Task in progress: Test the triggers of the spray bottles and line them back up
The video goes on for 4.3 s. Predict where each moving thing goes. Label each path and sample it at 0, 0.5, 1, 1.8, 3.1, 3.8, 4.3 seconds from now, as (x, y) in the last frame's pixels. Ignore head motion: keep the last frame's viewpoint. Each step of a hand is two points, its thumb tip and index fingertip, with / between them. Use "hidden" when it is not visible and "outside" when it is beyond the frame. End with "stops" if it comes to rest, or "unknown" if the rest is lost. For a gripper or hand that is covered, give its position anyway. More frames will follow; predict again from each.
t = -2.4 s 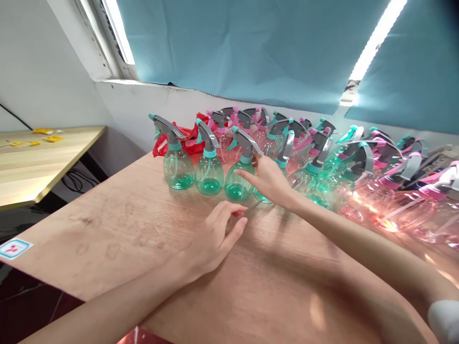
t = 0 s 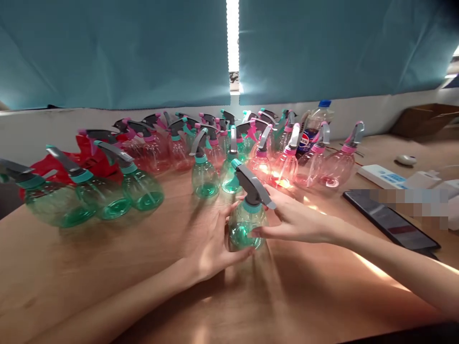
green spray bottle with grey and teal trigger head: (247, 218) (293, 206) (296, 203) (290, 199) stops
left hand: (253, 250)/(239, 203) (299, 239)/(282, 194) (281, 242)/(275, 200) (259, 233)/(259, 215) stops
right hand: (254, 235)/(239, 202) (289, 200)/(284, 163) (290, 187)/(279, 177) (286, 185)/(282, 185) (282, 183)/(269, 175) (282, 185)/(275, 181) (286, 186)/(282, 184)

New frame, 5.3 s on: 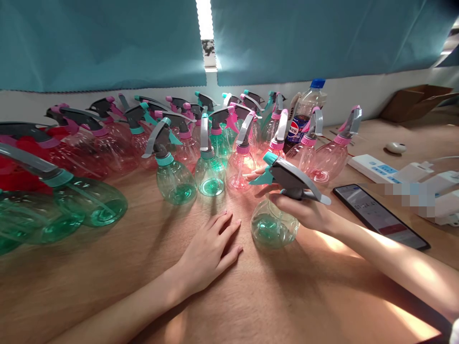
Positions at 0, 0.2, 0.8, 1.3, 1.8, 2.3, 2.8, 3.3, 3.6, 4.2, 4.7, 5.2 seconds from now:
right hand: (273, 199)/(255, 187) (269, 198)/(250, 183) (268, 199)/(247, 175) (267, 202)/(244, 172) (271, 203)/(247, 176) (273, 202)/(249, 189) (273, 201)/(266, 194) (271, 203)/(250, 181) (272, 203)/(248, 178) (269, 203)/(245, 177) (271, 203)/(244, 174) (271, 204)/(246, 179)

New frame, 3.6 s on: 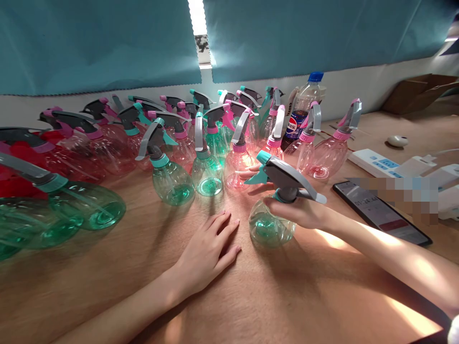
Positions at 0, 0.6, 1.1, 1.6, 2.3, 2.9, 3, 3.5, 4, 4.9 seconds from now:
right hand: (268, 203)/(243, 178) (265, 203)/(240, 177) (267, 203)/(239, 175) (267, 204)/(240, 179) (265, 201)/(242, 187) (267, 203)/(247, 192) (268, 203)/(246, 186) (269, 203)/(243, 185) (267, 202)/(243, 183) (264, 202)/(249, 195)

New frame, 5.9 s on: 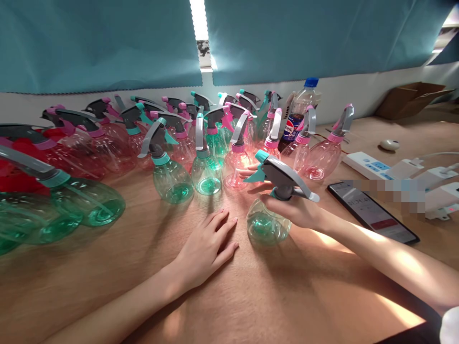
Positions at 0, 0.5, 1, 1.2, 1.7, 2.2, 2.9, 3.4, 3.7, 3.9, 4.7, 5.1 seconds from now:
green spray bottle with grey and teal trigger head: (270, 209) (271, 209) (272, 212) (270, 210) (270, 210) (203, 219) (133, 200) (133, 194) (132, 187) stops
green spray bottle with grey and teal trigger head: (170, 175) (170, 175) (170, 175) (170, 175) (170, 175) (170, 175) (170, 175) (170, 175) (170, 175) (170, 175) (173, 201) (211, 229)
left hand: (235, 242)/(239, 221) (236, 242)/(239, 221) (236, 242)/(240, 222) (236, 242)/(239, 222) (237, 244)/(239, 224) (183, 258)/(189, 239) (108, 271)/(123, 262) (110, 272)/(123, 266) (110, 271)/(122, 266) (111, 269)/(123, 264) (133, 261)/(139, 247) (215, 265)/(203, 211)
right hand: (262, 200)/(242, 177) (258, 196)/(241, 185) (251, 198)/(244, 183) (254, 203)/(258, 195) (271, 222)/(277, 196) (200, 234)/(207, 204) (116, 204)/(138, 183) (113, 195)/(140, 177) (136, 204)/(154, 188) (164, 196)/(183, 185) (159, 212)/(180, 183) (214, 255)/(206, 216)

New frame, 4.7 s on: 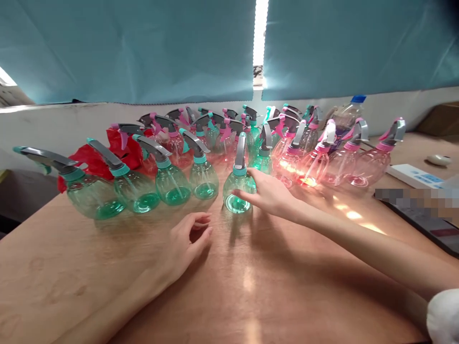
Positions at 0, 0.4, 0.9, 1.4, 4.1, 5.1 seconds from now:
green spray bottle with grey and teal trigger head: (239, 184) (278, 207) (323, 200) (332, 191) hidden (331, 190)
left hand: (210, 228)/(210, 219) (281, 239)/(267, 194) (325, 233)/(306, 186) (299, 223)/(296, 193) (276, 220)/(279, 208) (277, 219)/(278, 208)
right hand: (233, 190)/(242, 172) (290, 224)/(274, 196) (323, 195)/(312, 162) (320, 180)/(308, 165) unknown

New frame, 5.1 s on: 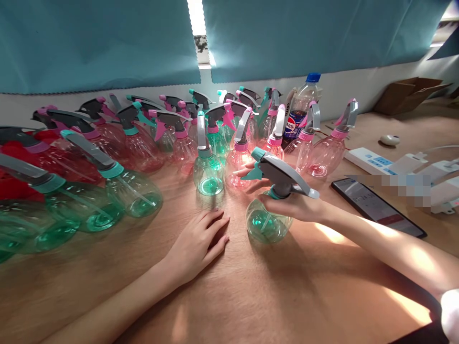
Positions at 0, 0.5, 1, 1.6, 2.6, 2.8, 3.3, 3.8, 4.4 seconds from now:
right hand: (263, 198)/(237, 166) (266, 197)/(254, 187) (263, 195)/(239, 162) (263, 195)/(237, 160) (262, 196)/(236, 166) (259, 196)/(237, 166) (259, 195)/(239, 164) (263, 196)/(238, 166) (267, 198)/(240, 171)

